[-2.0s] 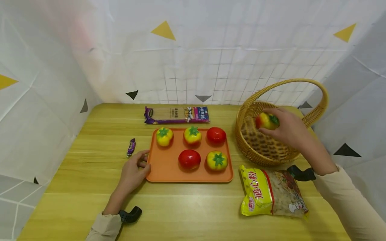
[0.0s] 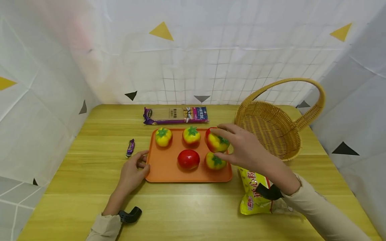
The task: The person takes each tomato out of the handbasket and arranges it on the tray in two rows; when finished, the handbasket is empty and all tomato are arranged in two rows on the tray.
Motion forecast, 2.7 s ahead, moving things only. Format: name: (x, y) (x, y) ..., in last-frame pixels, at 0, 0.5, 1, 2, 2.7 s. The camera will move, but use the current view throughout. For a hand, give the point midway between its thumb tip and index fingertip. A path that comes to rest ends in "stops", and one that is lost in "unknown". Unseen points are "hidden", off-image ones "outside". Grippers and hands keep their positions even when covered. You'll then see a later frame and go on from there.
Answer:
yellow-red tomato with green stem: (218, 141) (199, 142) (185, 146) (163, 157) (160, 164)
right hand: (216, 144) (198, 144) (183, 148) (163, 158) (159, 166)

